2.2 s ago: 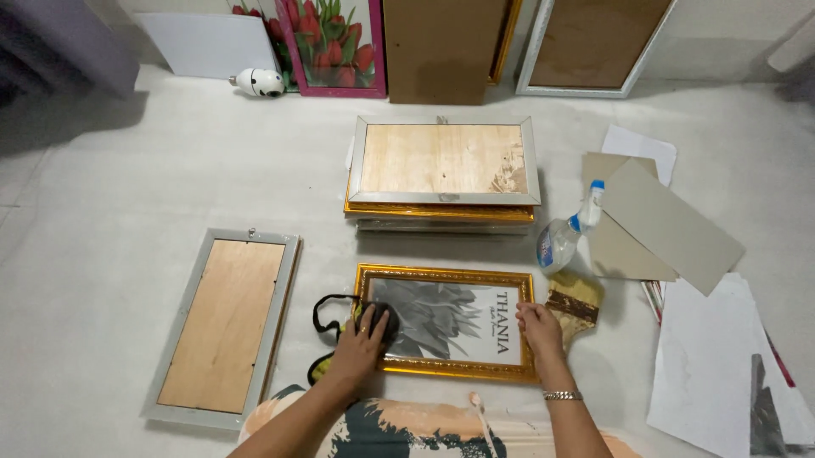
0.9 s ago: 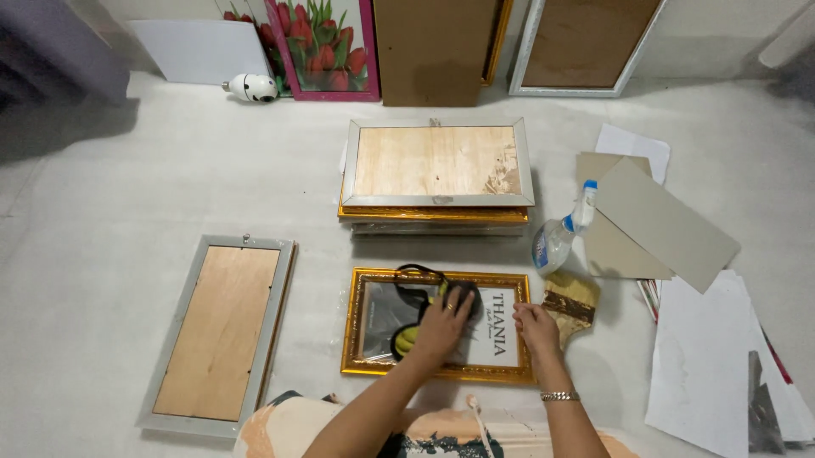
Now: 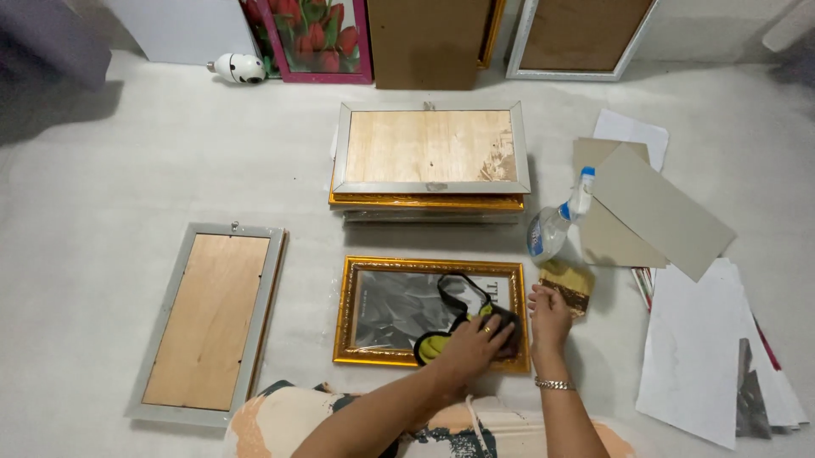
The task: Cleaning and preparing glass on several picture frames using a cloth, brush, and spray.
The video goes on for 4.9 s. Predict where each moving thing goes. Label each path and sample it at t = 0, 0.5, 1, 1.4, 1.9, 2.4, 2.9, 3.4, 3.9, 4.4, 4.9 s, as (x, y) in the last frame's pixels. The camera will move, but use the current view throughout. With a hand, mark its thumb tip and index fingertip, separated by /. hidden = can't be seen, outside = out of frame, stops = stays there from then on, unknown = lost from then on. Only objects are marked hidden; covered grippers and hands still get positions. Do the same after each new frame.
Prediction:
black and yellow cloth: (469, 331) (466, 280) (483, 326) (476, 283) (352, 282) (459, 298) (423, 303) (348, 309) (489, 323) (382, 318) (417, 333)
left hand: (506, 348)/(514, 324) (491, 288)/(504, 262) (515, 345)/(532, 331) (503, 284)/(513, 262) (374, 275)/(363, 252) (490, 297)/(484, 270) (448, 305)/(460, 282) (376, 307)/(362, 278) (518, 330)/(527, 310) (414, 331)/(421, 299) (441, 345)/(450, 315)

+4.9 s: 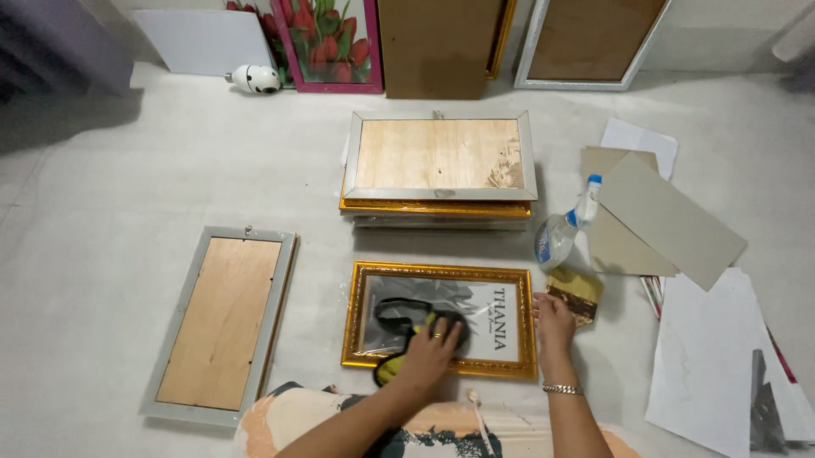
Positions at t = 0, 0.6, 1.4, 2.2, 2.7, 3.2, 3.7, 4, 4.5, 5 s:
black and yellow cloth: (424, 337) (448, 339) (461, 348) (378, 345) (386, 344) (489, 343) (357, 307) (418, 317) (468, 308) (359, 291)
left hand: (447, 350)/(457, 320) (471, 392)/(487, 334) (481, 396)/(507, 355) (379, 384)/(417, 368) (394, 371)/(424, 367) (518, 377)/(543, 364) (382, 312)/(388, 288) (450, 317)/(456, 292) (493, 314)/(506, 292) (385, 283)/(370, 260)

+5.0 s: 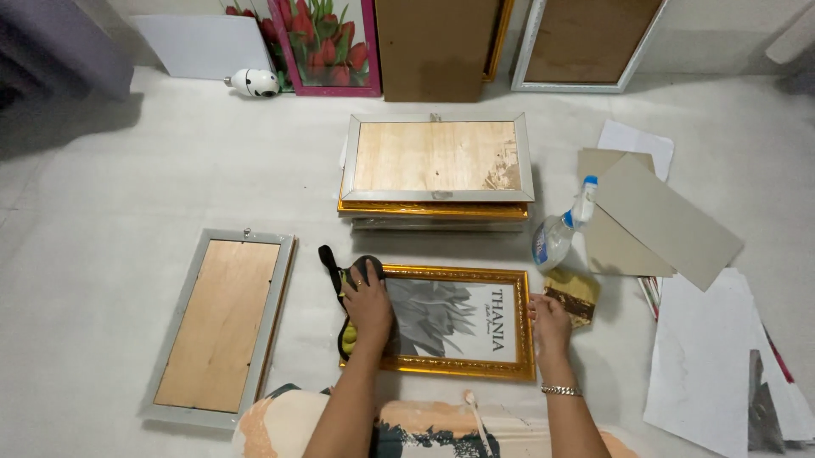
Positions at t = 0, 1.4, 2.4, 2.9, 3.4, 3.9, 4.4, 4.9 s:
black and yellow cloth: (357, 293) (490, 323) (439, 341) (360, 286) (352, 333) (358, 296) (359, 308) (454, 337)
left hand: (383, 284)/(368, 261) (522, 339)/(533, 316) (457, 366)/(480, 341) (387, 288)/(386, 262) (374, 346)/(383, 318) (381, 300)/(378, 270) (386, 319)/(387, 288) (491, 363)/(505, 336)

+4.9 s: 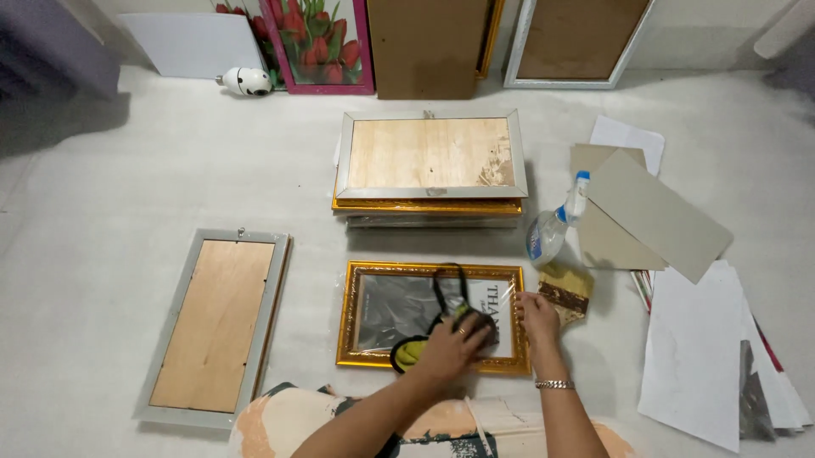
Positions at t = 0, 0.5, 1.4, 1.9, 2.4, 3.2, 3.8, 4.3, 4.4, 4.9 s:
black and yellow cloth: (450, 333) (443, 283) (500, 287) (492, 355) (486, 364) (583, 371) (565, 392) stops
gold frame with gray tulip picture: (433, 317) (433, 317) (433, 317) (433, 317) (433, 317) (433, 317) (429, 320) (436, 318) (432, 321) (372, 299)
left hand: (487, 358)/(500, 331) (465, 292)/(477, 265) (518, 294)/(528, 274) (521, 380)/(528, 354) (358, 311)/(326, 302) (347, 325)/(339, 306) (354, 319)/(339, 309) (359, 308)/(348, 303) (349, 307)/(340, 301) (275, 342)/(268, 344)
right hand: (522, 300)/(518, 296) (529, 300)/(523, 294) (538, 296)/(532, 290) (523, 308)/(522, 309) (472, 370)/(458, 337) (569, 330)/(583, 308) (509, 319)/(522, 318) (524, 321)/(538, 316) (531, 331)/(539, 319) (513, 289)/(499, 280)

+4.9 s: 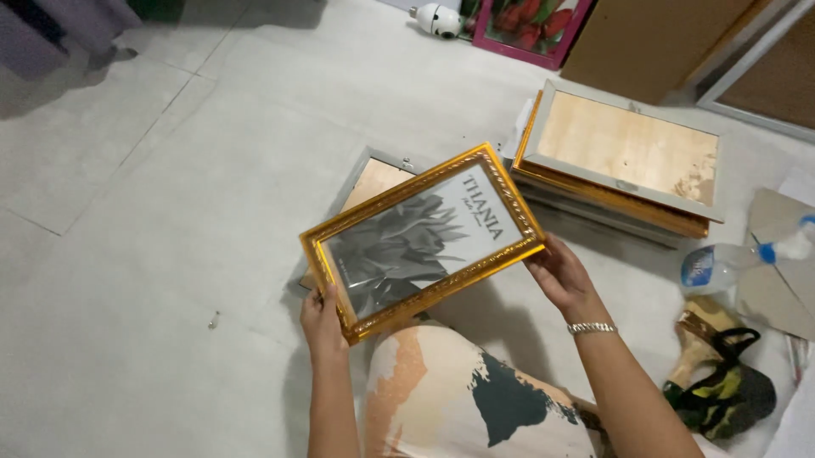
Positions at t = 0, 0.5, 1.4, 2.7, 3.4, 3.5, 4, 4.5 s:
gold frame with gray tulip picture: (423, 242) (378, 249) (357, 266) (269, 292) stops
gold frame with red tulip picture and wooden back: (627, 150) (627, 150) (627, 150) (514, 155) (484, 297) (478, 292) (482, 301) (490, 290)
left hand: (330, 281)/(320, 286) (332, 331)/(333, 334) (321, 343)/(306, 358) (410, 193)/(399, 183) (392, 312)/(382, 301) (390, 311)/(381, 299) (391, 310)/(367, 294) (399, 284)/(385, 270)
right hand: (550, 237)/(535, 231) (468, 188)/(464, 181) (456, 261)/(451, 250) (596, 194)/(599, 190) (568, 321)/(576, 314) (558, 314)/(567, 306) (568, 299)/(578, 289) (573, 283)/(580, 286)

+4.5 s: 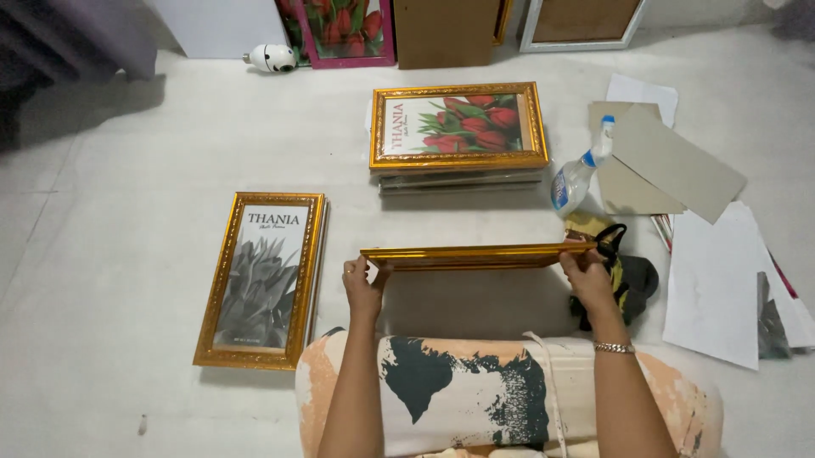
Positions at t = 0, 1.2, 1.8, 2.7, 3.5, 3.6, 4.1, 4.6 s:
wide wooden paintbrush: (581, 235) (581, 235) (587, 235) (590, 212) (492, 182) (485, 190) (494, 172) (467, 122)
left hand: (392, 266)/(377, 254) (390, 275)/(380, 270) (380, 275)/(349, 273) (391, 275)/(370, 256) (382, 258)/(340, 257) (381, 258)/(341, 258) (371, 265)/(339, 264) (375, 264)/(339, 265)
right hand: (561, 253)/(569, 257) (537, 266)/(546, 260) (574, 261)/(589, 256) (599, 241)/(635, 227) (544, 273)/(535, 263) (511, 269)/(528, 271) (520, 260)/(531, 262) (535, 231)/(526, 212)

